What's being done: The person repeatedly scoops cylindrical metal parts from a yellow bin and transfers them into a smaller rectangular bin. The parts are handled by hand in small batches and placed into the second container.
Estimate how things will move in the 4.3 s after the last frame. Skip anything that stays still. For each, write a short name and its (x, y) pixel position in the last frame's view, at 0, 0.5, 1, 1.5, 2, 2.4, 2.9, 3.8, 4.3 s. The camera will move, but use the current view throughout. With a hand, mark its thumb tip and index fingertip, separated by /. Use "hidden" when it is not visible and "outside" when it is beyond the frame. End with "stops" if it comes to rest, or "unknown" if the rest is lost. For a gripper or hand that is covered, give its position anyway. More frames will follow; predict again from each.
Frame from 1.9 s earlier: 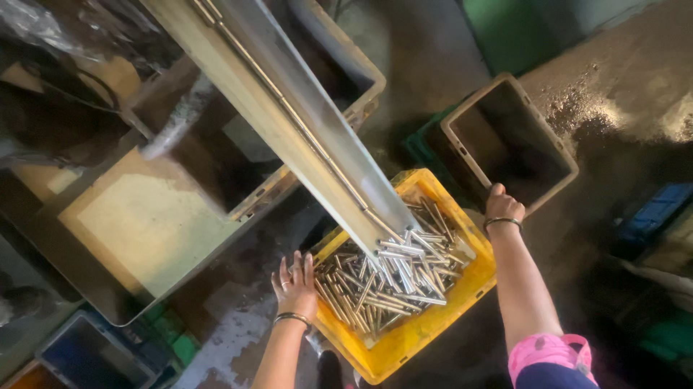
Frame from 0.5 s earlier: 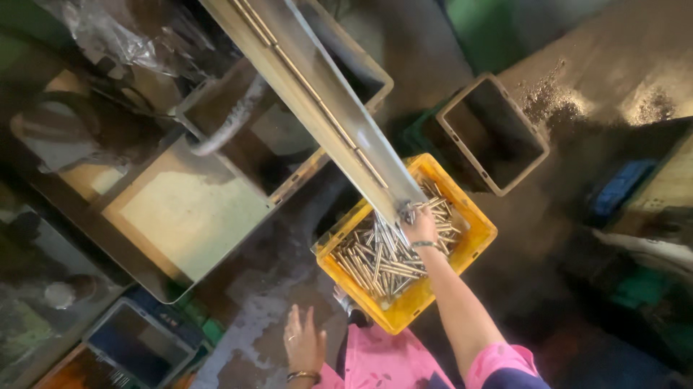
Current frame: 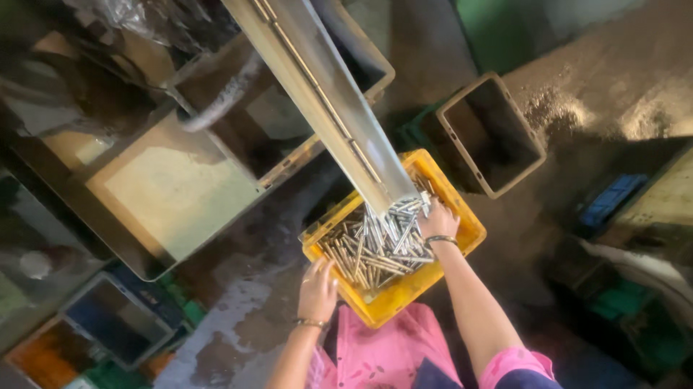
bunch of metal rods: hidden (409, 213) (397, 214) (393, 218) (383, 254) (379, 258) (368, 224) (336, 246) (359, 270)
left hand: (335, 282)/(331, 261) (399, 217)/(371, 196) (385, 229)/(364, 213) (399, 234)/(366, 209) (382, 249)/(358, 237) (381, 265)/(359, 245) (361, 231)/(349, 222) (336, 247)/(315, 241) (357, 270)/(338, 258)
right hand: (420, 214)/(429, 199) (416, 239)/(430, 200) (405, 231)/(423, 193) (396, 236)/(411, 211) (383, 248)/(383, 232) (382, 262)/(383, 241) (370, 233)/(377, 229) (341, 260)/(351, 243) (362, 278)/(377, 252)

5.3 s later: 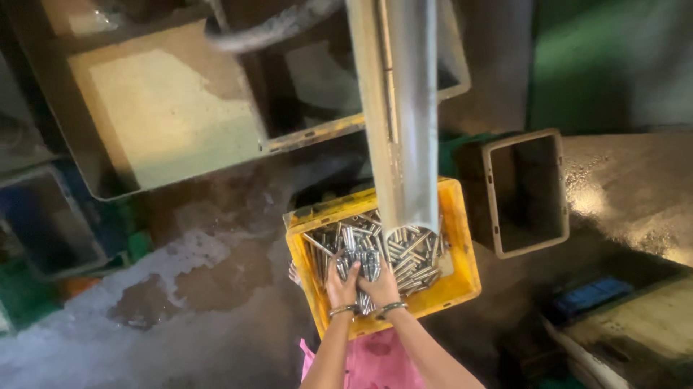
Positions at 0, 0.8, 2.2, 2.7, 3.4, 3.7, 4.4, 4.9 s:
bunch of metal rods: (358, 266) (406, 275) (484, 244) (497, 195) (470, 176) (468, 177) (455, 187) (457, 185)
left hand: (357, 263)/(341, 252) (413, 276)/(384, 263) (505, 237)/(487, 214) (508, 187)/(499, 167) (508, 173)/(503, 159) (485, 182)/(462, 162) (472, 194)/(448, 166) (468, 194)/(444, 171)
right hand: (358, 278)/(370, 260) (417, 291)/(425, 260) (488, 246)/(486, 235) (506, 188)/(501, 187) (481, 166)/(472, 168) (476, 171)/(480, 172) (461, 173)/(486, 165) (463, 163)/(486, 152)

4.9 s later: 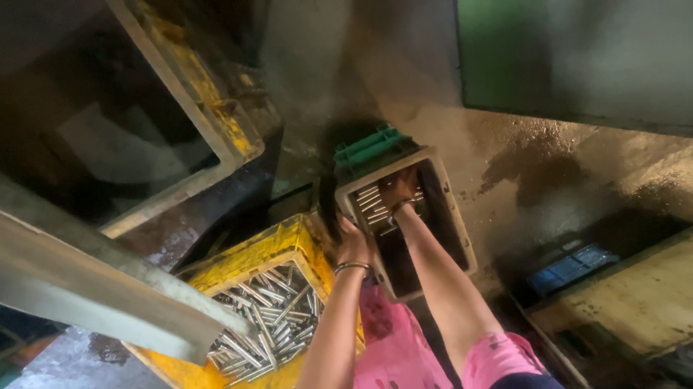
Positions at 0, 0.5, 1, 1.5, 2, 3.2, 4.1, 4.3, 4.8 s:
left hand: (368, 233)/(335, 211) (359, 231)/(333, 210) (368, 233)/(335, 213) (368, 231)/(334, 209) (367, 235)/(334, 212) (379, 289)/(346, 265) (237, 313)/(201, 312) (249, 327)/(205, 322) (257, 335)/(219, 323)
right hand: (379, 178)/(404, 158) (380, 178)/(404, 157) (399, 196)/(414, 181) (397, 212)/(415, 195) (393, 189)/(403, 175) (399, 233)/(399, 221) (268, 288)/(282, 264) (277, 295)/(288, 255) (283, 297)/(289, 287)

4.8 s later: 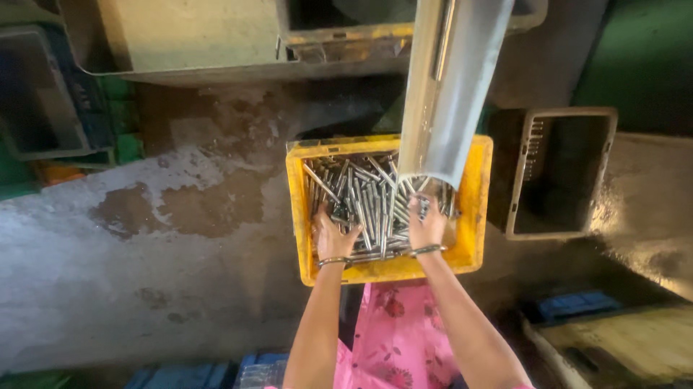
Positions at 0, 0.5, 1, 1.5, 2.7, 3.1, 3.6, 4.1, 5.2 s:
bunch of metal rods: hidden (369, 214) (384, 213) (386, 229) (371, 231) (366, 217) (375, 233) (364, 201) (376, 246)
left hand: (361, 229)/(324, 203) (369, 237)/(342, 214) (383, 245)/(364, 212) (382, 253)/(369, 217) (362, 250)/(352, 225) (369, 235)/(338, 215) (374, 251)/(357, 224) (367, 207)/(339, 192) (378, 257)/(359, 232)
right hand: (413, 203)/(416, 198) (362, 218)/(407, 188) (384, 234)/(403, 199) (390, 258)/(394, 205) (370, 253)/(377, 231) (372, 231)/(380, 215) (376, 251)/(384, 235) (365, 211)/(399, 212) (374, 251)/(380, 231)

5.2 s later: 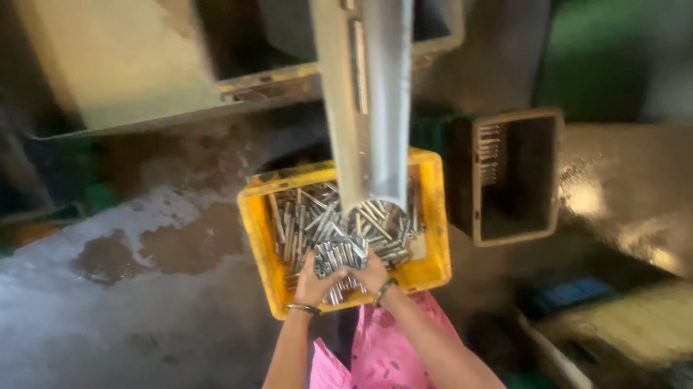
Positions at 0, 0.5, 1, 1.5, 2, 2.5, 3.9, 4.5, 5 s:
bunch of metal rods: (341, 263) (372, 270) (519, 223) (514, 201) (483, 198) (494, 181) (489, 193) stops
left hand: (345, 273)/(326, 251) (371, 275)/(346, 245) (516, 229)/(505, 198) (509, 204)/(505, 177) (473, 200)/(476, 191) (486, 176)/(486, 156) (290, 229)/(269, 215) (319, 232)/(273, 207) (314, 236)/(277, 211)
right hand: (344, 266)/(350, 245) (373, 276)/(372, 255) (499, 234)/(496, 221) (501, 213)/(501, 205) (467, 206)/(459, 205) (483, 189)/(488, 178) (380, 200)/(409, 177) (382, 190)/(390, 182) (387, 237)/(389, 216)

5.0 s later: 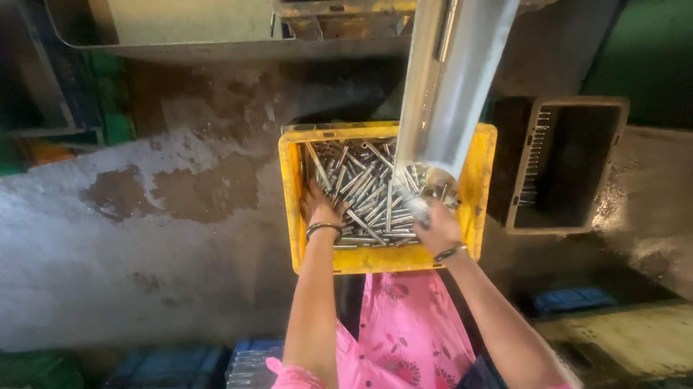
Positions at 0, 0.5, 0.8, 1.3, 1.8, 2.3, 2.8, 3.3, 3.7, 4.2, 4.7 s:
bunch of metal rods: hidden hidden hidden hidden (370, 223) (381, 207) (381, 218) (384, 193) (441, 236) (557, 185) (528, 159)
left hand: (341, 207)/(309, 176) (343, 233)/(330, 207) (346, 251)/(340, 211) (343, 250)/(339, 228) (343, 242)/(337, 222) (361, 225)/(347, 203) (366, 231)/(347, 214) (368, 206)/(345, 194) (426, 254)/(414, 227) (552, 171)/(559, 161) (539, 141)/(540, 124)
right hand: (417, 221)/(422, 201) (401, 239)/(382, 224) (399, 232)/(384, 216) (394, 228)/(386, 217) (400, 239)/(388, 213) (399, 216)/(403, 195) (399, 227)/(411, 205) (409, 214)/(419, 203) (445, 247)/(455, 230) (542, 187)/(547, 182) (516, 157)/(511, 155)

